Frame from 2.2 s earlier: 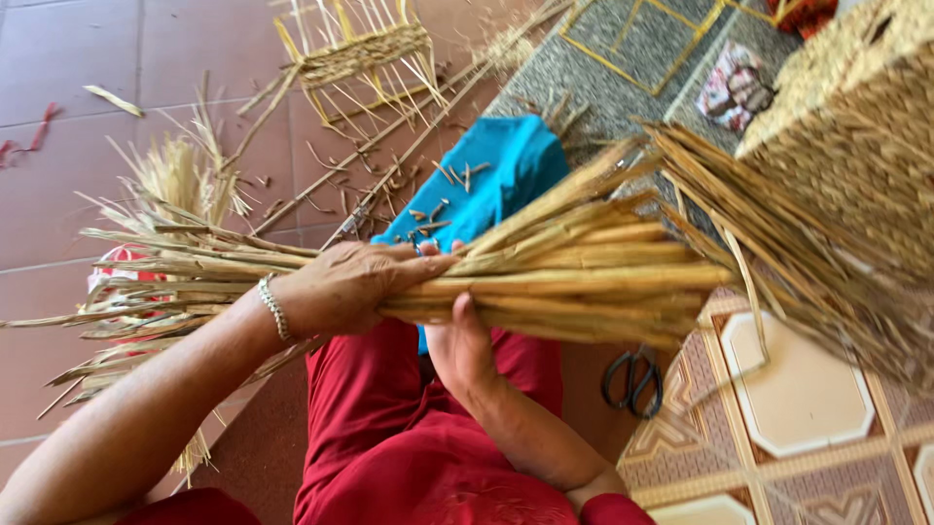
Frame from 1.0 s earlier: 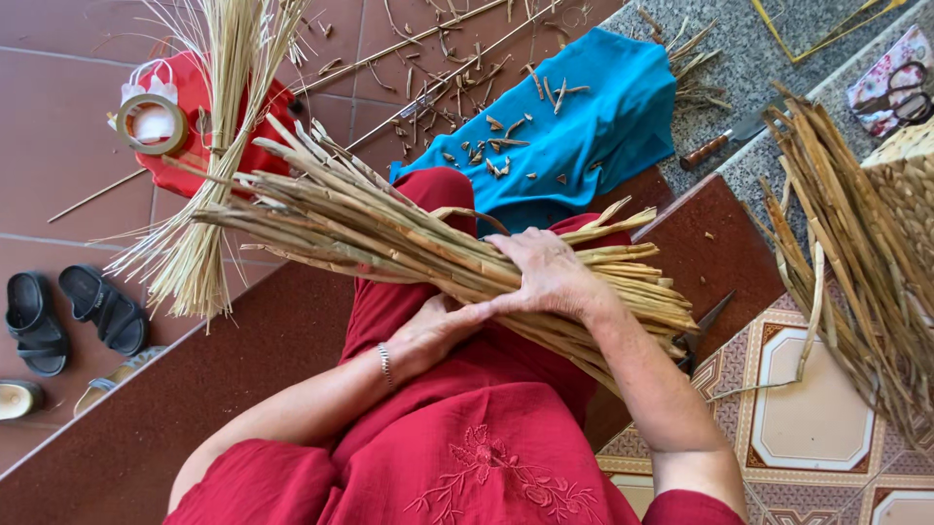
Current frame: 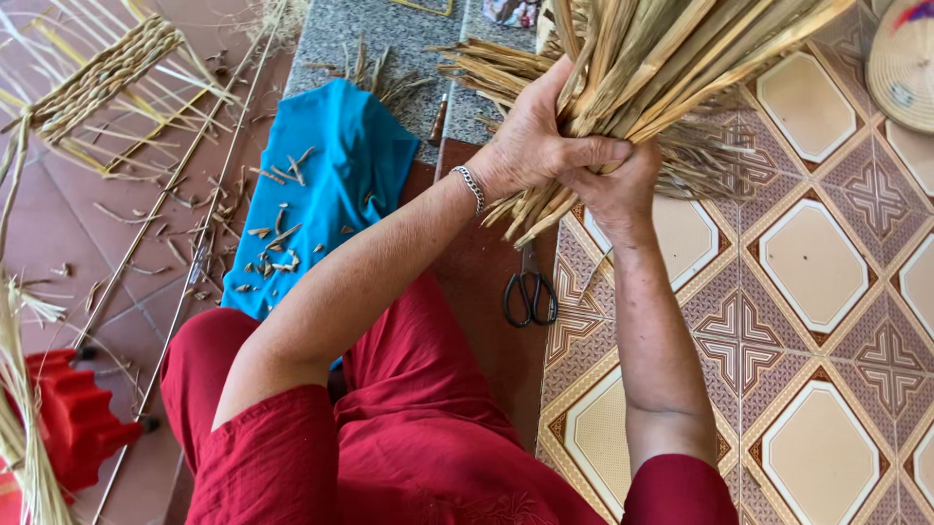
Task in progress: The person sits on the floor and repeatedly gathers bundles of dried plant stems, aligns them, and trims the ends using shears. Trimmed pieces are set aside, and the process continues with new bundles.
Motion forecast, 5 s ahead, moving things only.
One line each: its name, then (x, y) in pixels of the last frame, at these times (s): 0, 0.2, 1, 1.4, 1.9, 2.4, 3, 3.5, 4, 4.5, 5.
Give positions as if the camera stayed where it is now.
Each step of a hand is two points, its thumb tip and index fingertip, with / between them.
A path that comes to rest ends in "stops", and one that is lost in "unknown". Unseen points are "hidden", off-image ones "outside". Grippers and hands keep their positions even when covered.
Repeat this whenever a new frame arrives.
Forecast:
thick bundle of dried stems: (620, 95) (587, 114) (595, 97) (556, 84) (342, 180) (246, 219) (162, 253) (115, 263) (302, 304) (320, 302) (328, 341)
single dried stem strand: hidden hidden hidden hidden hidden hidden (350, 249) (348, 226) (364, 310) (365, 330) (321, 298)
left hand: (618, 156)/(615, 67) (599, 159)/(591, 77) (613, 112)/(597, 57) (541, 126)/outside (319, 289)/(351, 220) (300, 279)/(295, 250) (214, 268)/(205, 239) (160, 310)/(149, 278) (301, 356)/(313, 316) (320, 353)/(324, 315) (352, 344)/(341, 311)
right hand: (550, 158)/(581, 115) (538, 179)/(557, 137) (519, 162)/(549, 101) (509, 103)/(525, 29) (305, 226)/(294, 195) (232, 238)/(244, 189) (347, 199)/(350, 213) (378, 221)/(369, 223) (342, 314)/(334, 300) (355, 337)/(347, 326) (312, 352)/(313, 344)

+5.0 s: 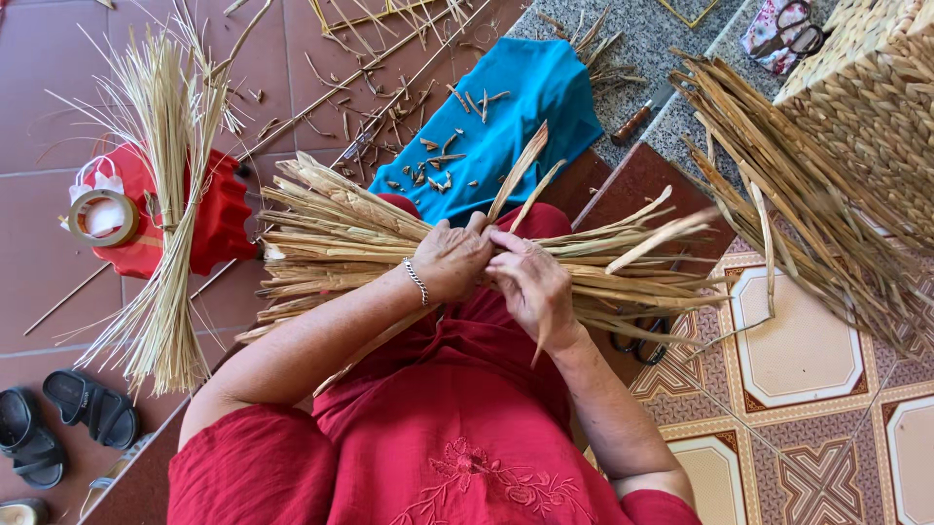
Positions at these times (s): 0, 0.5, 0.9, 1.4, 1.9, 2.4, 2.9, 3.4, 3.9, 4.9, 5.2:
thick bundle of dried stems: (482, 265) (485, 264) (492, 265) (494, 259) (491, 266) (490, 278) (479, 283) (519, 291) (804, 502) (752, 478) (752, 478)
blue cloth: (496, 131) (496, 131) (496, 131) (496, 131) (496, 131) (496, 131) (496, 131) (496, 131) (496, 131) (496, 131) (464, 178)
single dried stem strand: (496, 226) (490, 255) (496, 246) (491, 232) (492, 248) (497, 268) (487, 268) (560, 277) (841, 500) hidden hidden
left hand: (482, 281)/(487, 248) (485, 254)/(488, 244) (497, 265)/(501, 252) (479, 256)/(484, 244) (484, 273)/(488, 253) (476, 258)/(465, 264) (467, 258)/(458, 262) (476, 248)/(480, 233) (521, 229)/(527, 225) (420, 308)/(430, 298) (427, 320)/(438, 298)
right hand: (487, 267)/(496, 260) (494, 255)/(495, 246) (497, 251)/(503, 241) (493, 244)/(495, 232) (500, 248)/(494, 254) (520, 277)/(524, 273) (514, 312)/(527, 260) (583, 297)/(579, 260) (805, 501)/(856, 489) (543, 196)/(537, 193) (511, 221)/(508, 217)

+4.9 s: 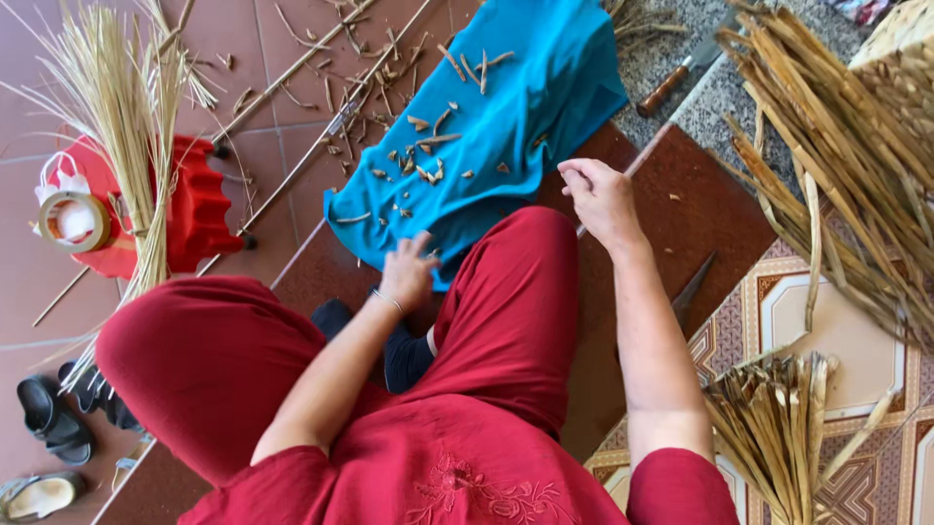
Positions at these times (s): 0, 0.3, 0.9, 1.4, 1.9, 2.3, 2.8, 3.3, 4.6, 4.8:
tied bundle of dried stems: hidden hidden (487, 82) (511, 108) (586, 59) outside (765, 507) outside stops
blue cloth: (482, 131) (476, 120) (352, 40) (312, 136) (297, 125) (407, 142) (574, 235) (597, 169) (834, 360) outside
left hand: (427, 281)/(438, 269) (435, 295)/(447, 270) (234, 109)/(226, 108) (344, 194)/(336, 166) (229, 116)/(237, 141) (408, 90)/(400, 100) (684, 157)/(671, 143) (712, 27)/outside unknown
right hand: (567, 170)/(561, 164) (533, 178)/(531, 170) (471, 1)/outside (482, 114)/(529, 115) (542, 84)/(565, 68) (921, 374)/(926, 357) (783, 509)/(771, 496) (738, 439)/(722, 444) outside outside

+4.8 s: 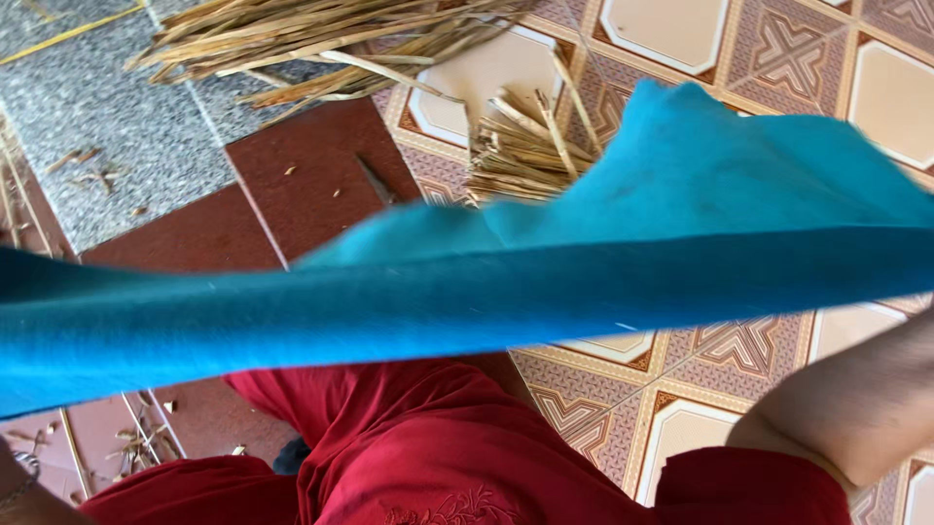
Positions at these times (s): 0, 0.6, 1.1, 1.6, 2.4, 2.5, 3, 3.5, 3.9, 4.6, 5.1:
blue cloth: (496, 270) (610, 177) (592, 170) (576, 192) (625, 187) (634, 181) (629, 176) (628, 182) (596, 164) stops
loose bunch of long dried stems: (328, 41) (328, 41) (328, 41) (328, 41) (328, 41) (328, 41) (328, 41) (328, 41) (328, 41) outside (386, 13)
left hand: outside/(17, 257) (433, 84)/(435, 72) (364, 195)/(365, 184) (339, 216)/(345, 214) (332, 235)/(337, 229) (328, 237)/(334, 231) (330, 245)/(334, 237) (347, 248)/(349, 238) (368, 247)/(369, 238) (361, 231)/(368, 224) (358, 225)/(366, 220)
right hand: (799, 203)/(827, 183) (852, 68)/(888, 39) (584, 163)/(605, 120) (730, 180)/(744, 194) (576, 132)/(590, 103) (551, 121)/(560, 102) (588, 65)/(625, 47) (532, 133)/(548, 147) (450, 127)/(439, 56) (384, 39)/outside (391, 45)/(377, 20)

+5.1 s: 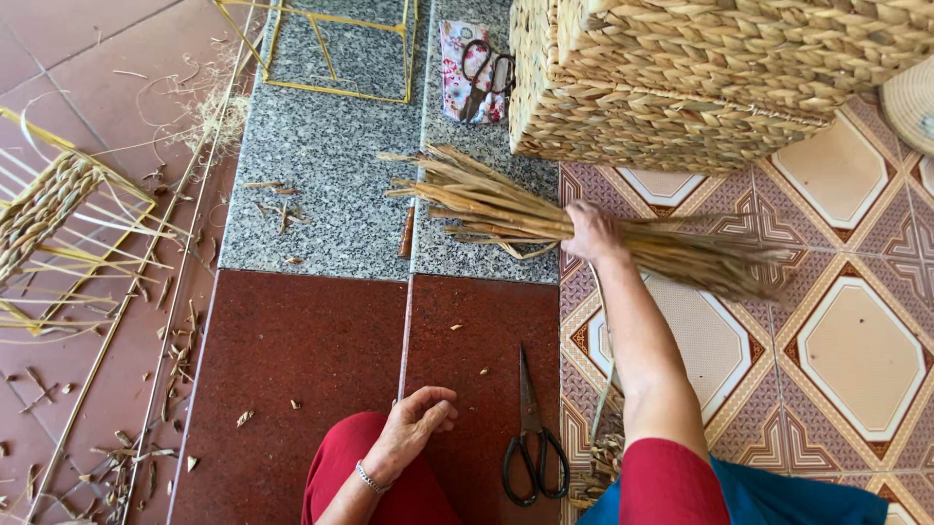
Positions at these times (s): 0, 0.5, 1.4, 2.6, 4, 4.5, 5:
loose bunch of long dried stems: (584, 230) (559, 283) (258, 489) outside (116, 500) (167, 464) (187, 488)
left hand: (447, 404)/(455, 398) (468, 403)/(474, 369) (169, 451)/(172, 436) (214, 498)/(96, 443) (254, 458)/(161, 412) (290, 455)/(240, 395) (261, 499)/(264, 449)
right hand: (565, 244)/(567, 219) (537, 262)/(537, 253) outside/(251, 482) outside outside outside/(90, 506) outside

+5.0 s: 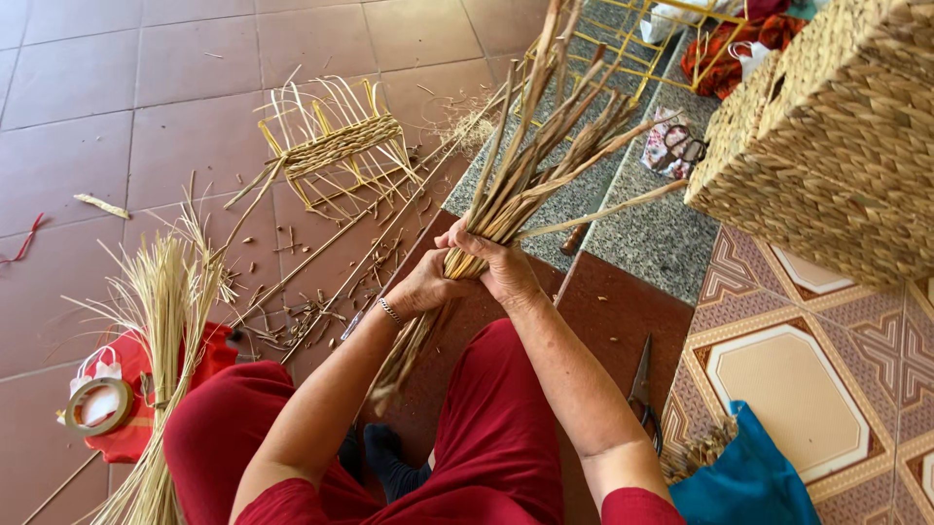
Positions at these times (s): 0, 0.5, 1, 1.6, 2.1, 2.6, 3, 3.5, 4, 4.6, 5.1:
loose bunch of long dried stems: (489, 226) (448, 231) (464, 248) (468, 254) (506, 255) (625, 260) (688, 325) (680, 312) stops
small handful of dried stems: hidden hidden hidden hidden (421, 260) (285, 232) (315, 232) (386, 238) (391, 242) (370, 242) (355, 246)
black-handled shears: (642, 397) (642, 397) (642, 397) (642, 397) (642, 397) (642, 397) (642, 397) (642, 397) (627, 400) (421, 376) (467, 333)
left hand: (473, 290)/(483, 266) (463, 262)/(465, 263) (469, 281)/(471, 263) (460, 275)/(468, 257) (438, 259)/(450, 260) (306, 204)/(297, 203) (326, 202)/(327, 209) (400, 229)/(400, 238) (420, 245)/(423, 243) (404, 248)/(403, 248) (393, 261)/(396, 255)
right hand: (460, 235)/(458, 229) (473, 305)/(483, 256) (444, 303)/(446, 283) (453, 296)/(457, 273) (470, 279)/(471, 272) (587, 258)/(584, 255) (723, 322)/(710, 317) (622, 403)/(639, 404) (630, 439)/(654, 431) (557, 370)/(534, 329) (527, 330)/(512, 281)

